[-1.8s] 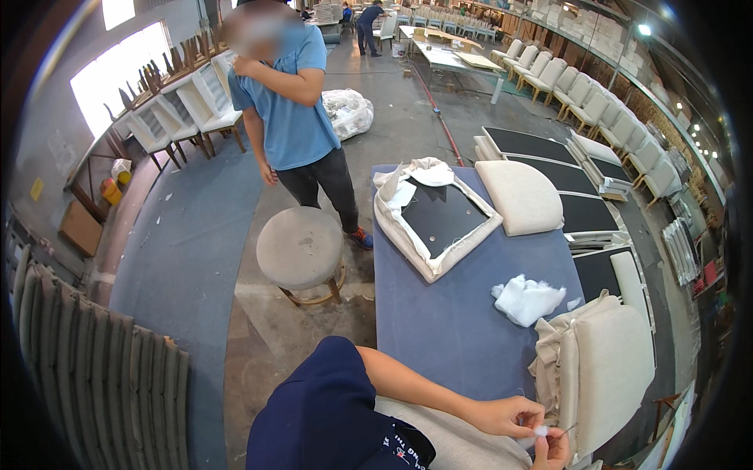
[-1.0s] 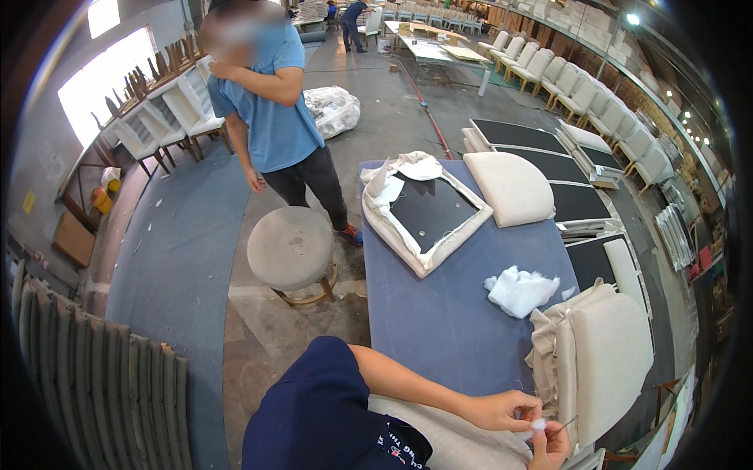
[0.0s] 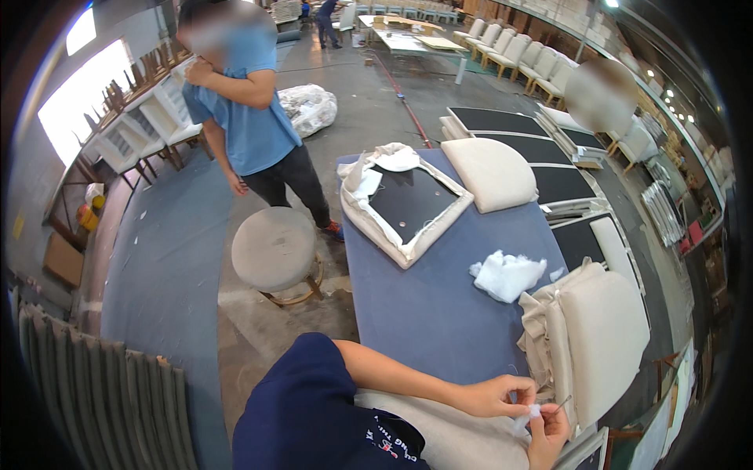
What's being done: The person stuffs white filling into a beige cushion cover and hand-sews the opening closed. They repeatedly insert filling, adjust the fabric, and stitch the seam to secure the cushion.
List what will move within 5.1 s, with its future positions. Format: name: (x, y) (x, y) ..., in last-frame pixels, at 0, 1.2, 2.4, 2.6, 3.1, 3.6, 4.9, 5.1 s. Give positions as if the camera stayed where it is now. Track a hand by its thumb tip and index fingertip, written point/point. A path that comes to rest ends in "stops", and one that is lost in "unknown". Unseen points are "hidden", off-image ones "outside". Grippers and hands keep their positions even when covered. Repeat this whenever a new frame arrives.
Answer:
beige seat cushion with loose cover and black backing: (459, 435) (459, 435) outside outside outside outside outside outside
small wad of white filling: (534, 411) (489, 389) hidden hidden hidden hidden hidden hidden
thin metal stuffing rod: (562, 403) hidden hidden hidden (292, 450) (299, 454) (321, 431) (308, 437)
left hand: (530, 411)/(528, 408) (464, 419)/(518, 370) outside/(487, 445) outside (307, 440)/(305, 449) (297, 458)/(301, 458) outside outside

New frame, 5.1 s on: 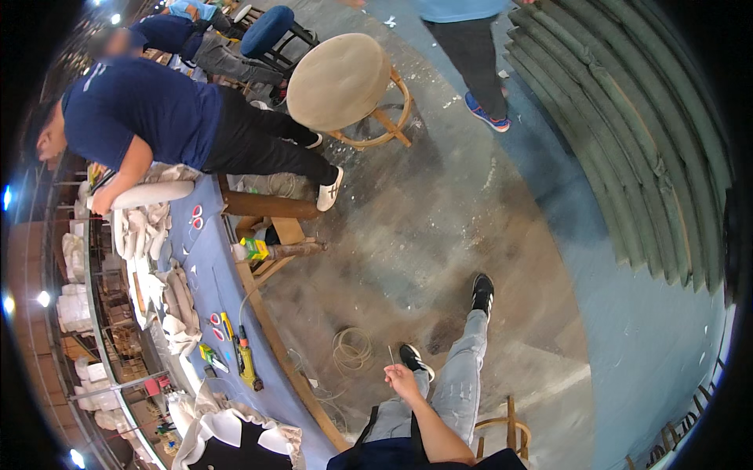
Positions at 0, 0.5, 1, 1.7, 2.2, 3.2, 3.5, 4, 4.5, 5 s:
beige seat cushion with loose cover and black backing: (235, 444) (233, 443) (226, 455) (248, 463) (244, 452) (262, 448) stops
small wad of white filling: hidden hidden hidden hidden outside (183, 456) (180, 459) (177, 454) (180, 456) (182, 450)
thin metal stuffing rod: (391, 357) (409, 345) (395, 334) hidden hidden hidden hidden hidden hidden hidden
left hand: (209, 450)/(207, 451) (198, 459)/(201, 467) outside outside outside (183, 464)/(175, 455) (181, 465)/(183, 464) (180, 464)/(184, 464) (178, 463)/(182, 461) (182, 457)/(186, 455)
right hand: (385, 369)/(382, 368) (400, 356)/(396, 357) (387, 344)/(384, 345) (253, 387)/(254, 386) (169, 441)/(169, 439) (184, 450)/(181, 448) (179, 453)/(174, 450) (180, 449)/(174, 446) (185, 453)/(180, 451) (185, 447)/(180, 445)

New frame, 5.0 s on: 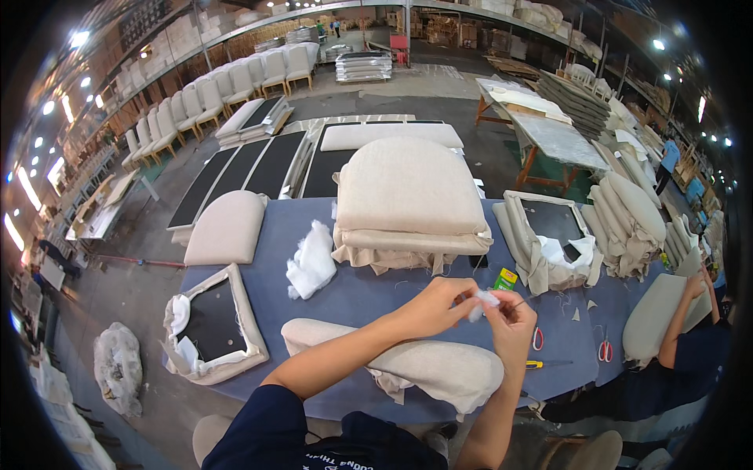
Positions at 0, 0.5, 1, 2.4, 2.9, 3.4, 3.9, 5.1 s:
beige seat cushion with loose cover and black backing: (406, 364) (406, 364) (448, 359) (455, 332) (441, 324) (435, 339) (410, 337) (439, 381)
small wad of white filling: (484, 302) (471, 272) (494, 262) hidden hidden hidden hidden (515, 274)
thin metal stuffing rod: hidden hidden hidden (513, 219) (492, 206) (508, 215) (513, 219) (546, 261)
left hand: (479, 303)/(474, 303) (464, 289)/(460, 287) (524, 349)/(529, 315) (523, 305)/(517, 282) (485, 299)/(477, 276) (489, 320)/(474, 286) (474, 321)/(464, 284) (499, 386)/(508, 339)
right hand: (484, 308)/(489, 296) (473, 271)/(470, 268) (492, 259)/(488, 260) (501, 237)/(502, 243) (480, 229)/(480, 234) (493, 238)/(492, 242) (495, 242)/(494, 247) (517, 268)/(516, 266)

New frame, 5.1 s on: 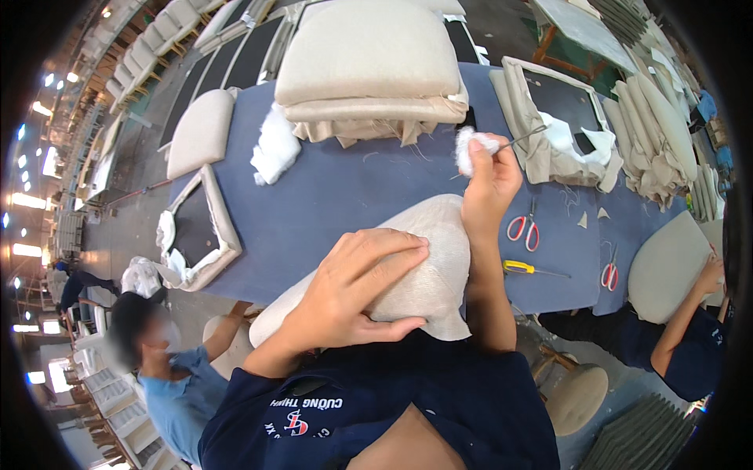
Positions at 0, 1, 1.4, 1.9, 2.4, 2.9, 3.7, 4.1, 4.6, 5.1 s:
beige seat cushion with loose cover and black backing: (394, 276) (324, 276) (312, 274) (291, 256) (296, 229) (302, 228) (298, 230) (292, 231) (305, 222) (322, 204)
small wad of white filling: (472, 149) (461, 119) (376, 145) (328, 143) (317, 256) (322, 227) (300, 227) (300, 226) (305, 233) (317, 229)
thin metal stuffing rod: (522, 137) (513, 121) hidden hidden hidden (364, 249) (338, 236) (326, 230) (341, 242) (357, 254)
left hand: (416, 315)/(423, 252) (389, 273)/(339, 220) (361, 282)/(275, 232) (326, 268)/(270, 213) (263, 266)/(255, 205) (282, 235)/(275, 222) (286, 228)/(265, 225) (286, 230)/(265, 225) (286, 232)/(272, 225) (299, 234)/(287, 234)
right hand: (474, 141)/(473, 138) (457, 120)/(455, 104) (372, 140)/(366, 133) (333, 142)/(328, 134) (334, 254)/(315, 248) (320, 227)/(305, 218) (322, 219)/(321, 203) (348, 246)/(347, 235) (352, 259)/(350, 249) (345, 254)/(340, 239)

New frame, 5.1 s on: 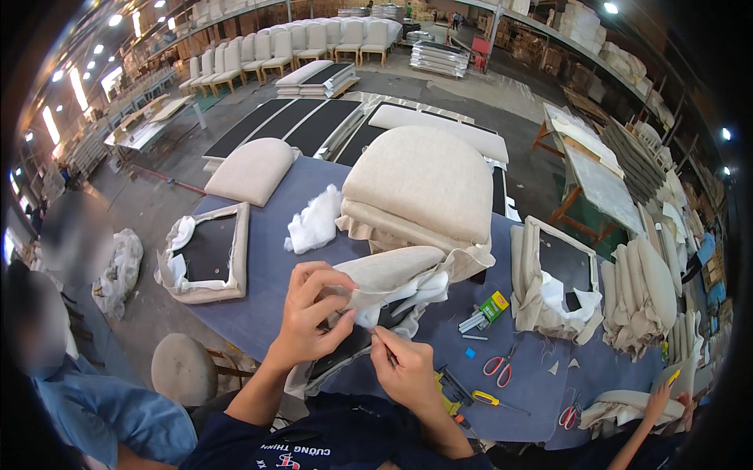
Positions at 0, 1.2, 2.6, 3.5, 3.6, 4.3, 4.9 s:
beige seat cushion with loose cover and black backing: (379, 300) (370, 308) (391, 340) (379, 350) (377, 350) (389, 344) (377, 351)
thin metal stuffing rod: (384, 344) (374, 315) hidden hidden hidden hidden hidden
left hand: (350, 313)/(344, 310) (359, 314)/(360, 302) (398, 396)/(412, 322) (396, 415)/(415, 337) (395, 417)/(414, 338) (414, 413)/(428, 337) (401, 412)/(415, 339)
right hand: (375, 341)/(374, 329) (380, 317)/(378, 324) (440, 381)/(439, 378) (437, 388)/(436, 387) (437, 390)/(435, 389) (444, 399)/(443, 395) (430, 394)/(434, 391)

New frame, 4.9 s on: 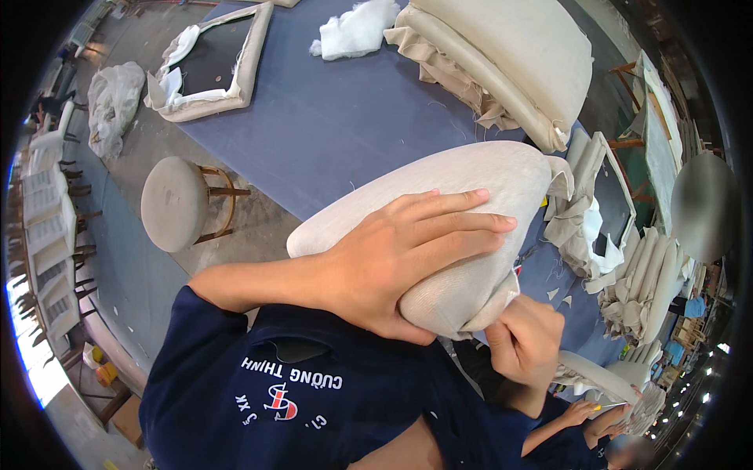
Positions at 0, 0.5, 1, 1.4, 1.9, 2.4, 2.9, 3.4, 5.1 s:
beige seat cushion with loose cover and black backing: (429, 229) (469, 226) (480, 187) (479, 186) (482, 181) (482, 176) (461, 114) (451, 106) (466, 101)
left hand: (431, 328)/(497, 238) (436, 320)/(508, 242) (411, 212)/(411, 83) (405, 205)/(407, 78) (402, 207)/(404, 76) (413, 193)/(437, 91) outside (416, 29)/(419, 13) (423, 201)/(424, 167)
right hand: (477, 317)/(483, 314) (477, 310)/(500, 300) outside outside outside outside/(559, 453) (320, 376)/(310, 353) (347, 311)/(349, 286) (472, 214)/(460, 214)

